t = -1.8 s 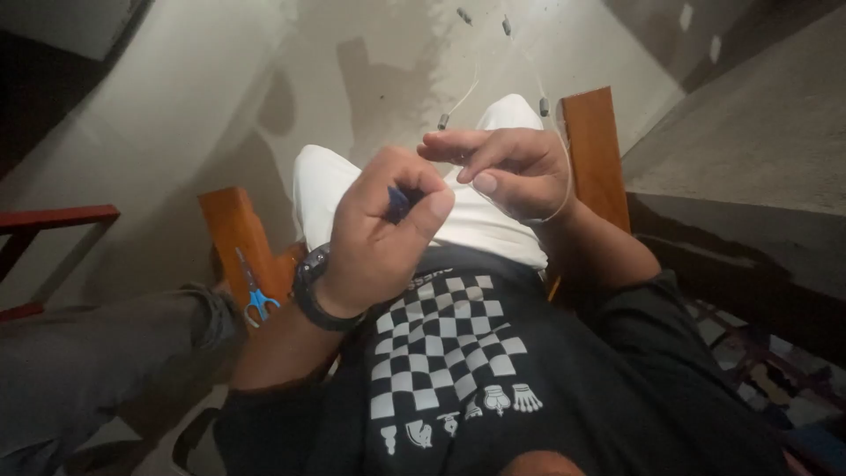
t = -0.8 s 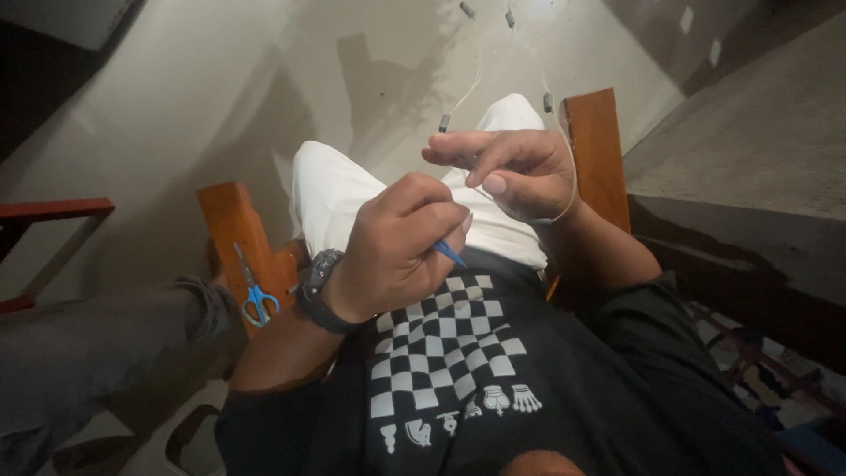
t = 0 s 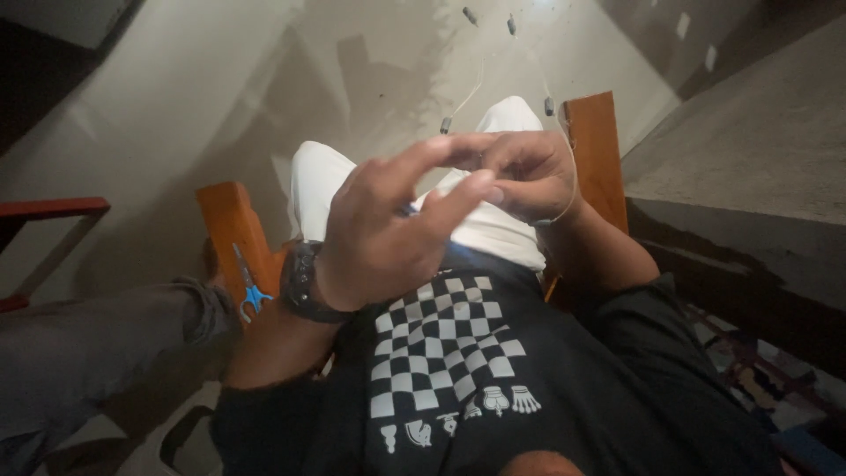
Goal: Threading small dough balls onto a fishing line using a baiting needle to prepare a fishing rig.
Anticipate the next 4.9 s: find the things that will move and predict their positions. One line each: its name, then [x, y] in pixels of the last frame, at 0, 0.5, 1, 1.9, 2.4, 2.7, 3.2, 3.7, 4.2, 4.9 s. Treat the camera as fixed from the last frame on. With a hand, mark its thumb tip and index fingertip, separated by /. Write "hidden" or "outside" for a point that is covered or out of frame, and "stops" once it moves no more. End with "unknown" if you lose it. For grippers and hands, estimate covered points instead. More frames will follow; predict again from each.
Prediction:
blue plastic needle: [449, 247] [453, 261] [451, 269] [475, 310] [447, 313] [476, 308] [434, 311] [455, 314] [456, 282] [454, 284]
left hand: [433, 178]/[479, 175] [444, 202]/[453, 206] [455, 226]/[457, 235] [481, 275]/[471, 286] [457, 283]/[460, 282] [477, 275]/[471, 287] [464, 292]/[463, 294] [471, 285]/[479, 284] [500, 271]/[503, 239] [490, 269]/[499, 253]
right hand: [487, 191]/[480, 194] [483, 193]/[470, 190] [478, 197]/[469, 197] [488, 184]/[476, 194] [510, 171]/[485, 179] [491, 177]/[483, 182] [519, 157]/[479, 163] [494, 168]/[488, 168] [508, 137]/[474, 133] [506, 147]/[481, 141]

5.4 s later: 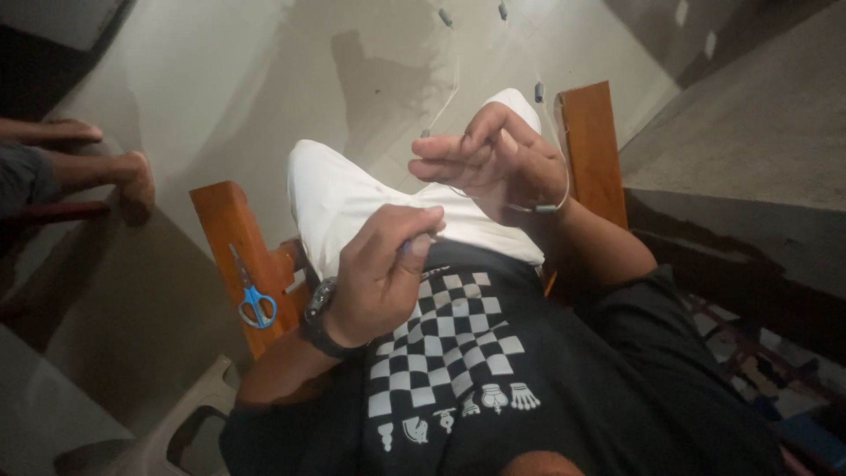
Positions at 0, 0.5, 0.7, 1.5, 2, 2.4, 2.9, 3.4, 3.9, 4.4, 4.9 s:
blue plastic needle: [406, 246] [396, 240] [460, 241] [491, 198] [386, 318] [242, 329] [313, 312] [368, 306] [381, 337] [432, 348] [448, 358]
fishing line with small gray weights: [553, 127] [556, 125] [558, 127] [557, 129] [551, 130] [553, 134] [570, 136] [572, 123] [569, 124] [558, 132] [555, 135]
left hand: [420, 237]/[441, 206] [410, 238]/[381, 187] [440, 235]/[464, 213] [492, 223]/[482, 200] [382, 319]/[387, 303] [327, 320]/[299, 276] [337, 317]/[347, 302] [392, 308]/[403, 307] [403, 341]/[410, 338] [438, 347]/[451, 347] [450, 353]/[463, 353]
right hand: [502, 140]/[473, 144] [519, 137]/[468, 136] [508, 125]/[465, 132] [502, 129]/[463, 137] [484, 128]/[467, 145] [488, 137]/[483, 149] [545, 121]/[525, 134] [598, 122]/[565, 121] [555, 120]/[542, 112] [531, 137]/[534, 133] [532, 139]/[531, 150]

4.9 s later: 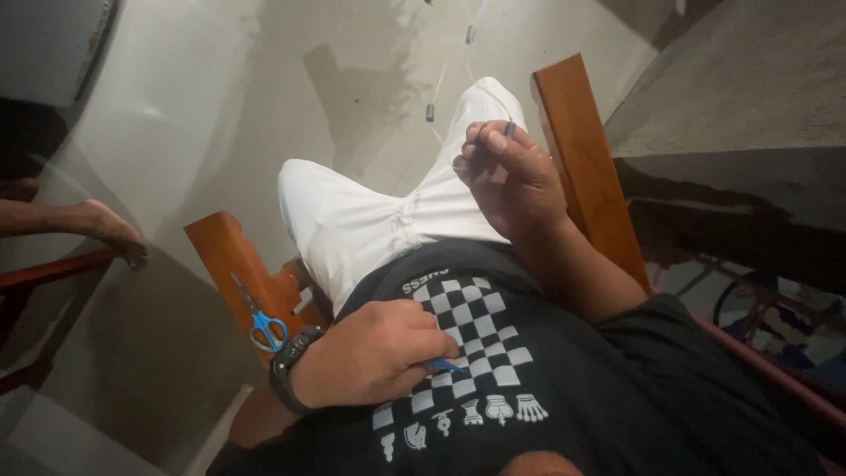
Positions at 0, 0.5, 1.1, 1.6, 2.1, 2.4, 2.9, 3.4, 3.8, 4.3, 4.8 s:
blue plastic needle: [439, 365] [439, 343] [440, 175] [449, 159] [501, 163] [499, 168] [507, 279] [453, 240] [447, 214] [404, 203] [299, 275]
fishing line with small gray weights: [510, 128] [514, 135] [521, 142] [530, 145] [502, 133] [488, 135] [491, 137] [492, 139] [493, 145] [495, 143] [484, 135]
left hand: [440, 359]/[452, 358] [436, 341]/[450, 340] [415, 182]/[426, 166] [438, 166]/[434, 160] [488, 194]/[496, 143] [470, 157]/[475, 156] [510, 300]/[512, 270] [464, 251]/[437, 202] [459, 231]/[434, 187] [418, 209]/[403, 195] [328, 283]/[310, 270]
right hand: [489, 135]/[489, 146] [494, 150]/[496, 158] [501, 160]/[496, 158] [508, 162]/[504, 163] [481, 183]/[480, 174] [471, 186]/[452, 164] [476, 157]/[474, 157] [481, 159]/[474, 163] [487, 170]/[479, 172] [484, 166]/[477, 167] [468, 155]/[463, 156]

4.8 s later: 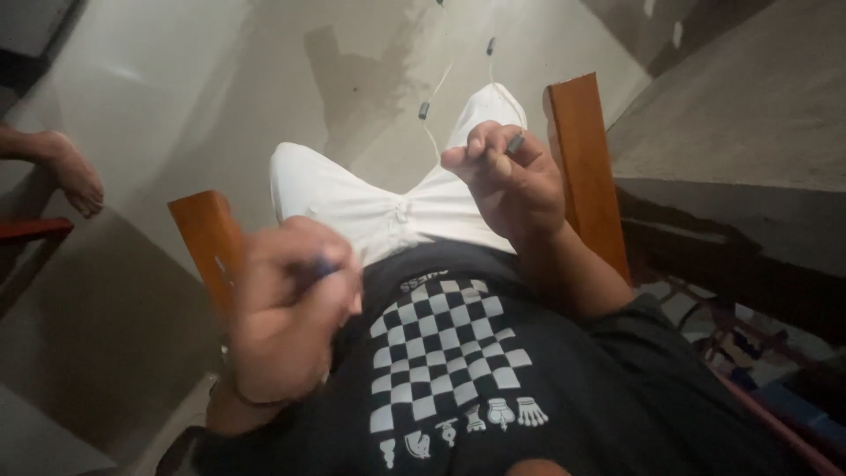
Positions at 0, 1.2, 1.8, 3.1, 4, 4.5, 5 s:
blue plastic needle: [319, 267] hidden [421, 180] [570, 360] [467, 199] [448, 205] [422, 252]
fishing line with small gray weights: [514, 141] [490, 149] [503, 153] [495, 153] [505, 159] [508, 155] [502, 149]
left hand: [345, 278]/[334, 263] [448, 302]/[463, 294] [395, 185]/[419, 156] [553, 337]/[562, 331] [457, 226]/[451, 208] [448, 209]/[420, 130] [428, 269]/[418, 251]
right hand: [494, 160]/[492, 160] [476, 168]/[473, 166] [482, 179]/[476, 174] [479, 181]/[474, 178] [488, 188]/[488, 183] [494, 182]/[488, 184] [484, 176]/[480, 177]

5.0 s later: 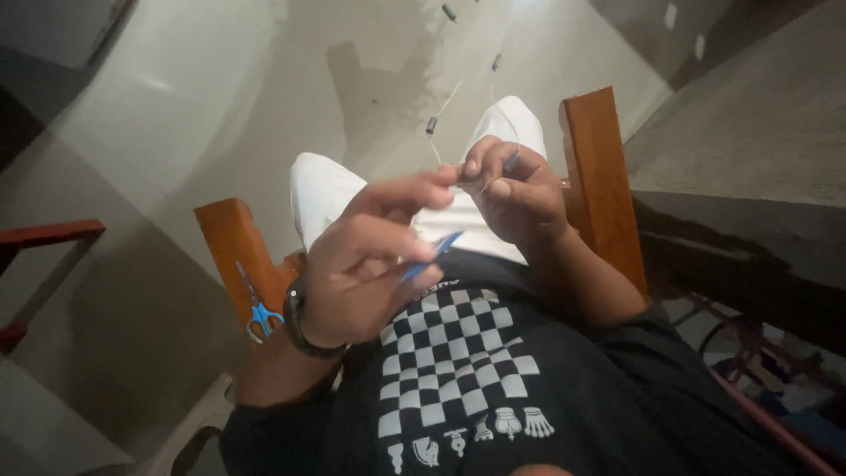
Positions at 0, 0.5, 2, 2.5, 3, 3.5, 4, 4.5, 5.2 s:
blue plastic needle: [430, 258] [368, 265] [460, 351] [402, 287] [298, 173] [481, 157] [487, 167] [492, 176] [491, 135]
fishing line with small gray weights: [512, 160] [505, 156] [518, 163] [515, 161] [539, 172] [544, 167] [535, 173] [531, 181] [539, 176]
left hand: [436, 274]/[426, 257] [409, 251]/[401, 219] [464, 342]/[474, 339] [434, 292]/[443, 281] [312, 181]/[313, 122] [399, 132]/[425, 153] [435, 109]/[432, 171] [452, 151]/[449, 174] [489, 226]/[509, 233]
right hand: [494, 186]/[490, 187] [484, 178]/[484, 178] [509, 180]/[494, 180] [496, 184]/[491, 182] [516, 188]/[509, 186] [526, 179]/[507, 169] [519, 186]/[495, 162] [516, 195]/[489, 183] [510, 189]/[491, 181]

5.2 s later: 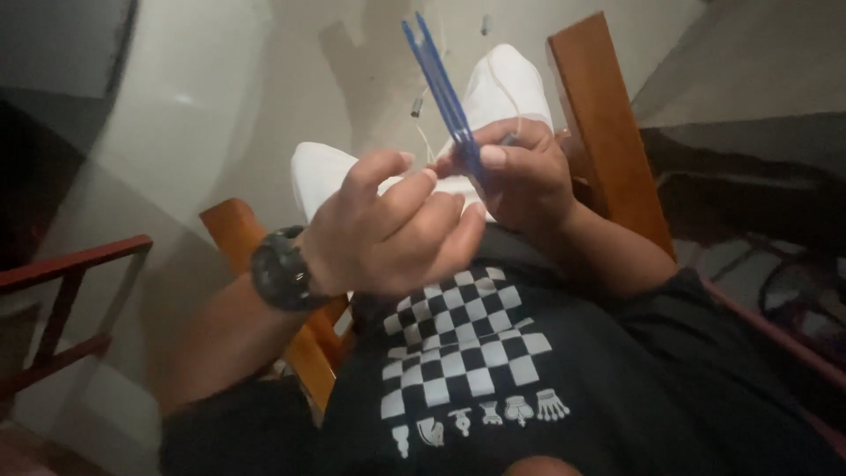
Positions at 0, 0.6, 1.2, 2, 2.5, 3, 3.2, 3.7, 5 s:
blue plastic needle: [447, 100] [507, 247] [480, 316] [455, 198] [449, 185] [445, 196] [444, 206] [443, 192] [224, 339]
fishing line with small gray weights: [509, 139] [502, 137] [503, 141] [509, 150] [506, 152] [505, 153] [500, 153] [502, 158] [483, 141]
left hand: [455, 204]/[477, 209] [526, 333]/[537, 323] [474, 296]/[482, 272] [457, 219]/[456, 183] [462, 199]/[455, 166] [459, 211]/[446, 167] [454, 229]/[444, 183] [458, 199]/[444, 151] [268, 338]/[251, 283]
right hand: [479, 158]/[455, 153] [483, 151]/[453, 139] [484, 155]/[459, 140] [466, 169]/[454, 144] [467, 172]/[454, 146] [465, 172]/[451, 152] [462, 170]/[447, 147] [463, 174]/[451, 151] [449, 154]/[434, 142]

